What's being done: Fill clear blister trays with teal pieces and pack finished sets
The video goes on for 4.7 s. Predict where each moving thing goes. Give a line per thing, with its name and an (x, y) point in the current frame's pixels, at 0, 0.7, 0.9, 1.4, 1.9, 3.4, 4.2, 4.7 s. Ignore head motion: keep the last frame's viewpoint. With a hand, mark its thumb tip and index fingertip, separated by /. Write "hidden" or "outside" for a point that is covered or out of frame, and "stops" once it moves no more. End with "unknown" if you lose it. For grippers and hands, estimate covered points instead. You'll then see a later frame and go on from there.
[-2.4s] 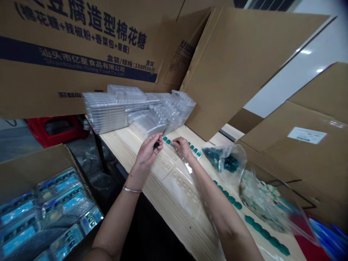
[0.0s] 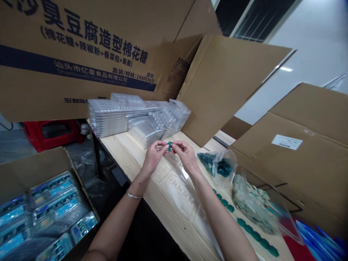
teal piece: (170, 146) (170, 147) (171, 147) (171, 148) (174, 153) (179, 149) (179, 153) (176, 156)
left hand: (170, 145)/(167, 144) (170, 145)/(166, 146) (171, 146)/(167, 147) (171, 147)/(169, 148) (165, 141)/(166, 141) (165, 143)/(167, 142) (172, 152)/(172, 149) (173, 154)/(173, 154)
right hand: (173, 144)/(172, 144) (174, 146)/(173, 145) (172, 151)/(171, 145) (172, 151)/(170, 146) (174, 153)/(174, 153) (180, 148)/(178, 142) (180, 152)/(179, 152) (177, 155)/(175, 155)

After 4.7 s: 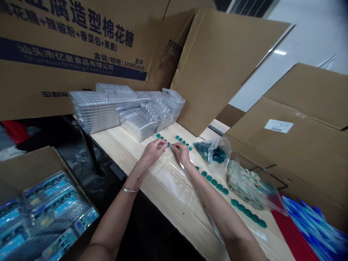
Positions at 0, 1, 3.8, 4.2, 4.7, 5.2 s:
handful of teal pieces: hidden hidden (233, 171) (227, 200) (189, 173) (178, 166)
left hand: (168, 146)/(169, 145) (164, 150)/(166, 153) (239, 165)/(239, 170) (238, 191)/(235, 193) (195, 161)/(198, 169) (179, 156)/(180, 156)
right hand: (173, 145)/(171, 146) (173, 146)/(171, 146) outside (240, 194)/(232, 184) (205, 187)/(202, 178) (198, 161)/(198, 157)

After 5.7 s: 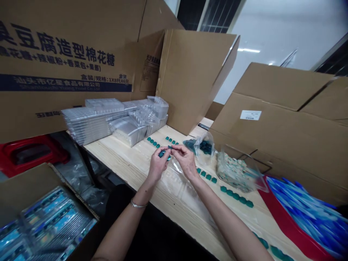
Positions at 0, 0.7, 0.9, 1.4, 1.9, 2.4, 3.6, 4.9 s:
handful of teal pieces: (162, 154) (162, 155) (164, 156) (148, 152) (148, 157) (151, 158) hidden (161, 158)
teal piece: (170, 147) (170, 153) (171, 155) (171, 151) (168, 154) (169, 155) hidden hidden
left hand: (170, 149)/(169, 149) (168, 154)/(169, 152) (171, 156)/(171, 153) (154, 145)/(153, 146) (149, 144)/(151, 145) (153, 147)/(154, 148) unknown
right hand: (173, 151)/(172, 147) (173, 151)/(171, 150) (173, 153)/(171, 152) (172, 151)/(170, 150) (170, 154)/(166, 154) (170, 154)/(167, 153) (154, 166)/(150, 161) (172, 153)/(171, 150)

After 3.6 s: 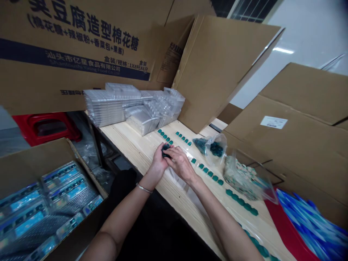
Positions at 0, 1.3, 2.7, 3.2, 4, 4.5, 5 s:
handful of teal pieces: hidden (173, 151) (165, 150) (172, 150) (171, 153) stops
teal piece: hidden hidden hidden (182, 147) (187, 154) (184, 153) (184, 152)
right hand: (166, 157)/(162, 152) (185, 148)/(184, 144) (170, 158)/(169, 154) (184, 151)/(184, 147) (189, 153)/(187, 152) (185, 154)/(183, 154) (183, 154)/(181, 150)

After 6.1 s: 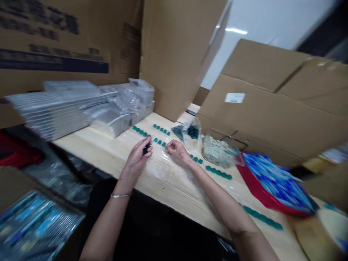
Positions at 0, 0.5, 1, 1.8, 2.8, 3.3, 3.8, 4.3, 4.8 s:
handful of teal pieces: (146, 149) hidden hidden (153, 152) (147, 146) (142, 146) (145, 146) stops
teal piece: hidden outside outside (164, 145) stops
right hand: (166, 147)/(166, 148) outside outside (168, 149)/(167, 144) (167, 142)/(167, 137) (167, 145)/(166, 145) (163, 145)/(162, 145) (151, 141)/(149, 139) (153, 145)/(148, 142)

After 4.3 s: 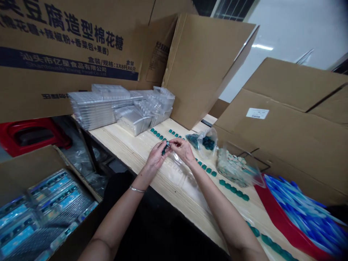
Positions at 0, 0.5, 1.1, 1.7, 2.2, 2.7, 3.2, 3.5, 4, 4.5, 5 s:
handful of teal pieces: (164, 149) (164, 149) (127, 141) (127, 141) (129, 138) (128, 138) (128, 141) (126, 140) (130, 138) (133, 141) (129, 142)
teal piece: (168, 144) (171, 148) (142, 136) (141, 136) hidden hidden hidden hidden hidden hidden (140, 138)
teal piece: hidden hidden hidden hidden hidden hidden hidden hidden hidden (140, 131) (145, 139)
left hand: (168, 142)/(167, 142) (171, 143)/(170, 144) (133, 137)/(133, 140) (132, 139)/(133, 140) (137, 134)/(138, 135) (135, 133)/(137, 136) (134, 139)/(134, 143) (128, 131)/(132, 134) (126, 132)/(130, 131) (133, 133)/(134, 131) (129, 134)/(130, 133)
right hand: (170, 143)/(168, 142) (172, 147)/(168, 144) (144, 137)/(142, 137) (143, 135)/(141, 136) (140, 134)/(140, 132) (140, 133)/(140, 132) (140, 138)/(138, 138) (139, 138)/(138, 138) (136, 137)/(131, 134) (142, 132)/(141, 128) (146, 140)/(144, 139)

